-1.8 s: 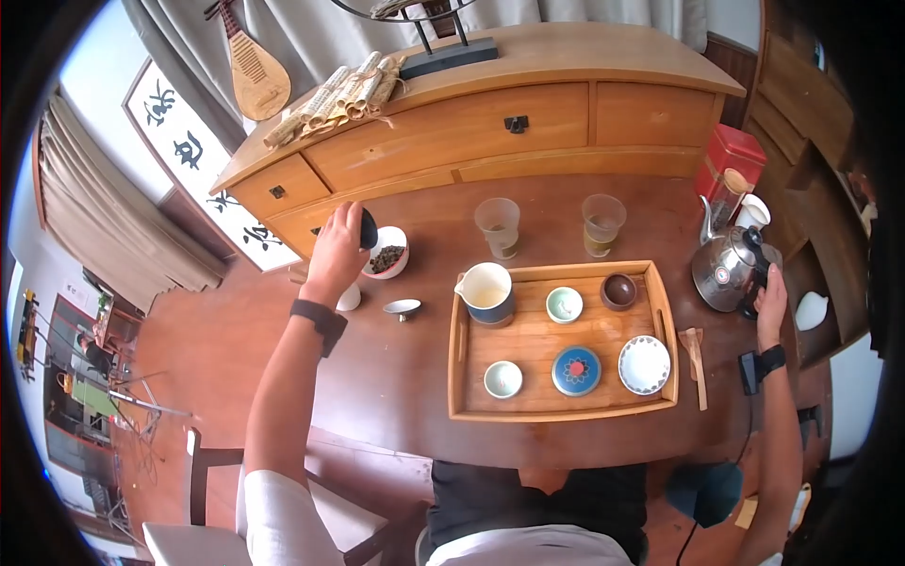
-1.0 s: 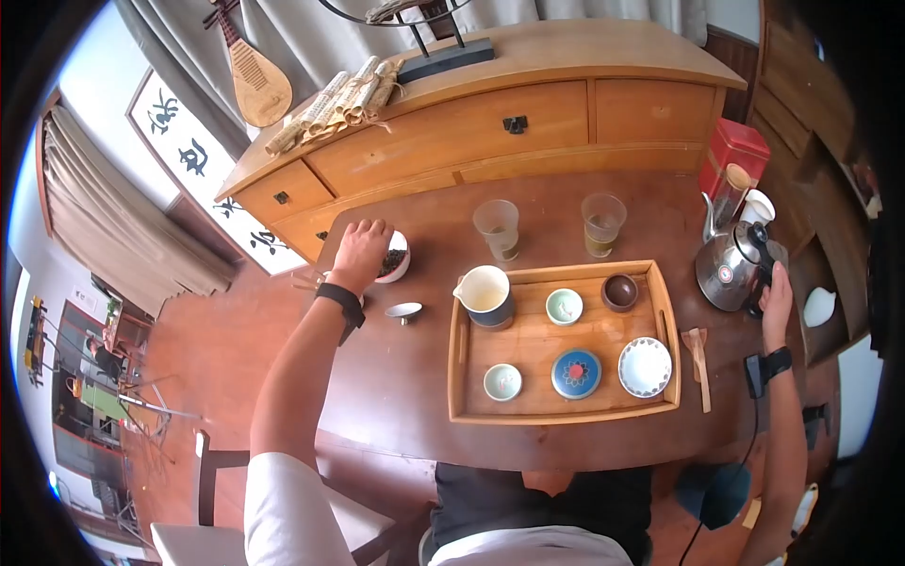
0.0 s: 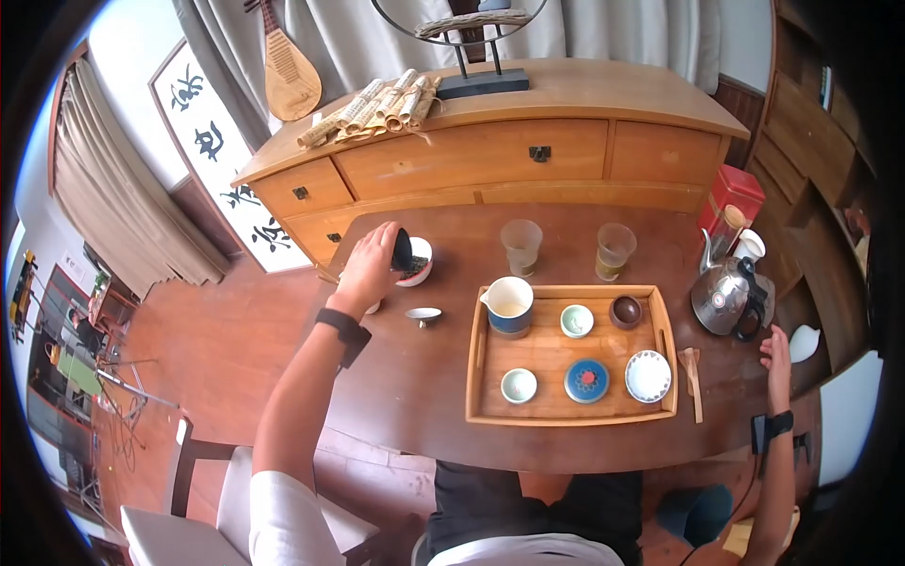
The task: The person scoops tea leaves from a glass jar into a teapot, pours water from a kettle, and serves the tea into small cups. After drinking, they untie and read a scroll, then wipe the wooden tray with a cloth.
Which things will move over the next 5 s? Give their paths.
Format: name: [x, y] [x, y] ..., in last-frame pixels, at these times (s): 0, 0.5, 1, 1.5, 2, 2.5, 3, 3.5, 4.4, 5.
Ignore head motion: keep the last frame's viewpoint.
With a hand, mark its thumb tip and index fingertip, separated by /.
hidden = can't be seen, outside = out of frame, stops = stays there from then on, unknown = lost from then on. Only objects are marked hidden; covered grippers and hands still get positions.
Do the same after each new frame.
dark blue ceramic infuser cup: [399, 250] hidden hidden hidden [509, 252] [595, 287] [639, 303] [631, 302] stops
clear glass tea jar: [724, 236] [724, 236] [724, 236] [724, 236] [724, 236] [724, 236] [724, 236] [724, 236] [727, 219] [644, 468]
round wooden jar lid: [735, 216] [735, 216] [735, 216] [735, 216] [735, 216] [735, 216] [735, 216] [735, 216] [741, 194] [681, 454]
left hand: [395, 267]/[397, 227] [408, 245]/[420, 234] [402, 244]/[414, 227] [393, 257]/[402, 223] [508, 278]/[504, 214] [591, 314]/[606, 254] [636, 324]/[647, 280] [639, 318]/[644, 262] [513, 447]/[508, 417] [650, 492]/[654, 432]
right hand: [779, 335]/[772, 327] [770, 380]/[763, 372] [760, 384]/[753, 379] [755, 385]/[749, 380] [753, 386]/[748, 382] [750, 388]/[745, 384] [749, 388]/[745, 385] [782, 349]/[782, 339] [739, 206]/[739, 180] [664, 481]/[660, 436]

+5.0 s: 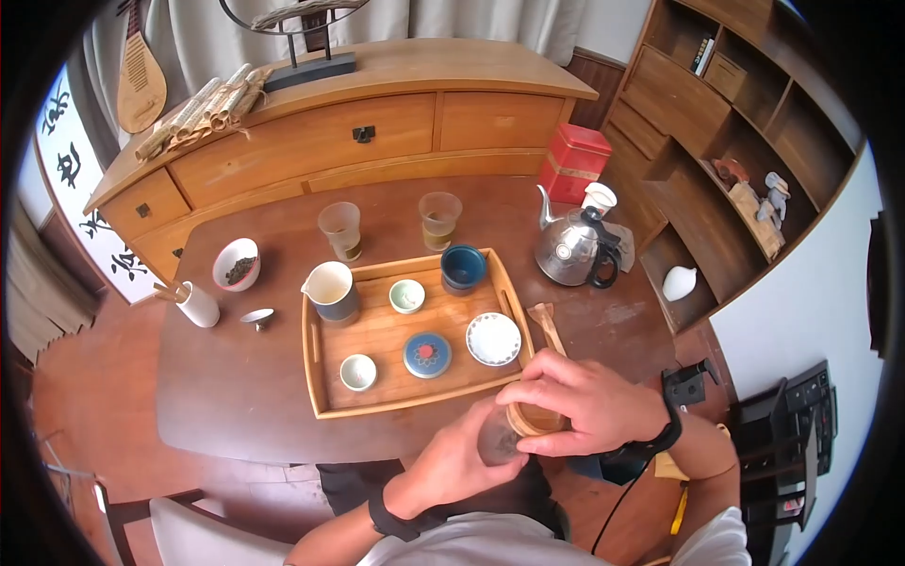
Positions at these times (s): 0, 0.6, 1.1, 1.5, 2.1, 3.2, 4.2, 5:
clear glass tea jar: [506, 434] [504, 436] [480, 435] [455, 439] [454, 448] [425, 425] [436, 432] [433, 436]
round wooden jar lid: [536, 416] [597, 324] [586, 308] stops
wooden tea scoop: [549, 330] [549, 330] [551, 330] [555, 357] [459, 441] [499, 330] [559, 319] [550, 337]
left hand: [523, 458]/[506, 396] [519, 470]/[501, 422] [494, 466]/[470, 417] [465, 469]/[440, 415] [445, 477]/[435, 426] [431, 453]/[405, 406] [443, 458]/[421, 416] [446, 460]/[424, 423]
right hand: [527, 447]/[505, 401] [596, 313]/[588, 312] [564, 360]/[572, 349] [590, 354]/[580, 349] [490, 428]/[489, 423] [531, 317]/[526, 324] [580, 341]/[579, 327] [583, 319]/[595, 297]

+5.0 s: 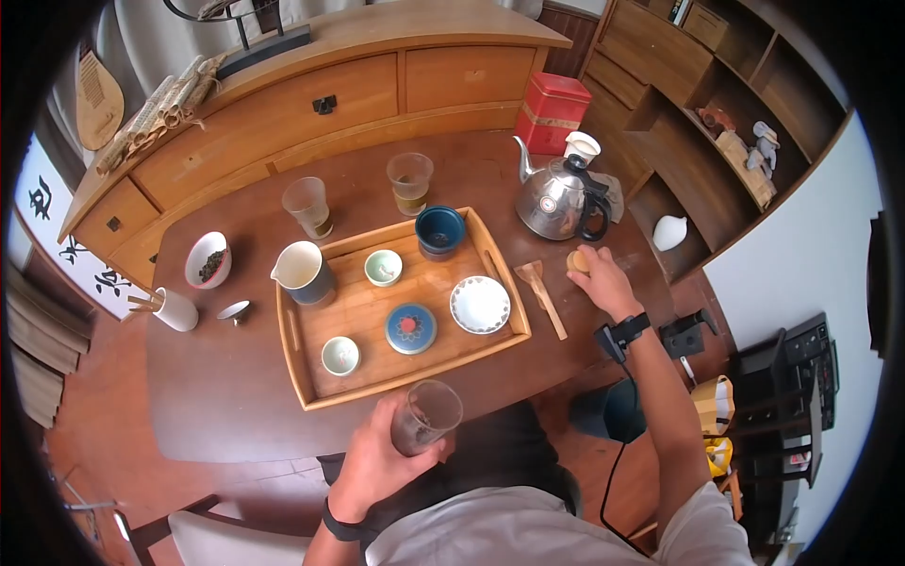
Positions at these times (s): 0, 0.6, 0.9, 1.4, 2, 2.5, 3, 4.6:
clear glass tea jar: [424, 417] [461, 416] [445, 428] [466, 419] [577, 129] [553, 147] stops
round wooden jar lid: [578, 263] [499, 370] [460, 413] [488, 403] [596, 100] [563, 124] stops
steel gooseneck kettle: [557, 200] [557, 200] [557, 200] [557, 200] [557, 200] [557, 200] [556, 199] [557, 225]
left hand: [440, 444]/[412, 405] [472, 448]/[445, 397] [467, 455]/[443, 399] [483, 455]/[461, 385] [252, 416]/[256, 411] [266, 410]/[272, 406] [272, 405]/[278, 401] [273, 403]/[282, 400]
right hand: [575, 275]/[585, 251] [512, 406]/[506, 354] [473, 447]/[430, 385] [482, 442]/[454, 367] [585, 115]/[591, 91] [556, 141]/[558, 118] [592, 191]/[598, 174] [570, 204]/[573, 176]

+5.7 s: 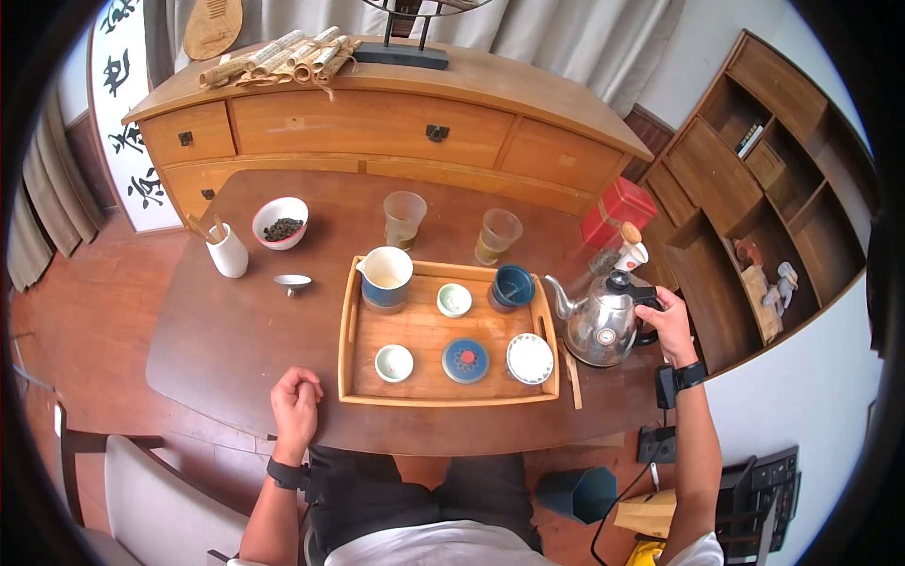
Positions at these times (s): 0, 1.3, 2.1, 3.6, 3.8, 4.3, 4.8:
steel gooseneck kettle: [602, 323] [609, 293] stops
blue teapot lid with red knob: [465, 359] [465, 359] [514, 284] stops
right hand: [636, 309]/[638, 295] [499, 368]/[497, 346] [519, 282]/[517, 275] [503, 309]/[494, 276] [507, 305]/[500, 274] stops

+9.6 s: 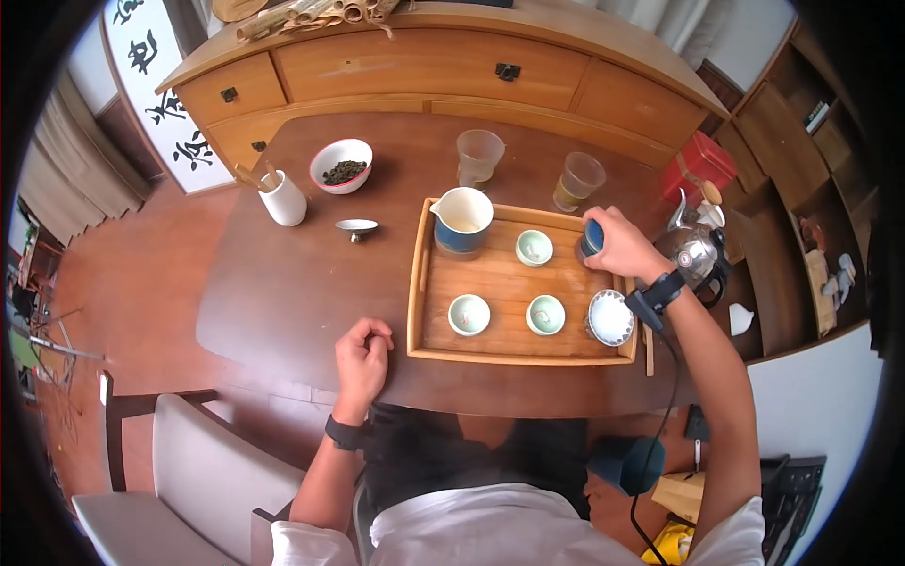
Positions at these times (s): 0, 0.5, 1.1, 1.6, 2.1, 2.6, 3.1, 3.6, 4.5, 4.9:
dark blue ceramic infuser cup: [590, 241] [593, 236] [591, 241] [605, 223] [602, 232] [468, 199] [449, 220] [464, 219] stops
blue teapot lid with red knob: [595, 233] [599, 229] [596, 234] [612, 216] [608, 224] [472, 185] [454, 211] [466, 206] stops
small brown teacup: hidden [587, 253] [587, 253] [587, 253] [587, 253] [587, 253] [587, 253] [587, 253] [621, 210] [616, 159]
right hand: [591, 261]/[591, 223] [592, 257]/[592, 220] [590, 259]/[588, 222] [604, 247]/[602, 204] [602, 253]/[599, 213] [470, 226]/[456, 176] [455, 251]/[437, 198] [582, 242]/[575, 199] [616, 238]/[612, 192] [617, 182]/[612, 143]

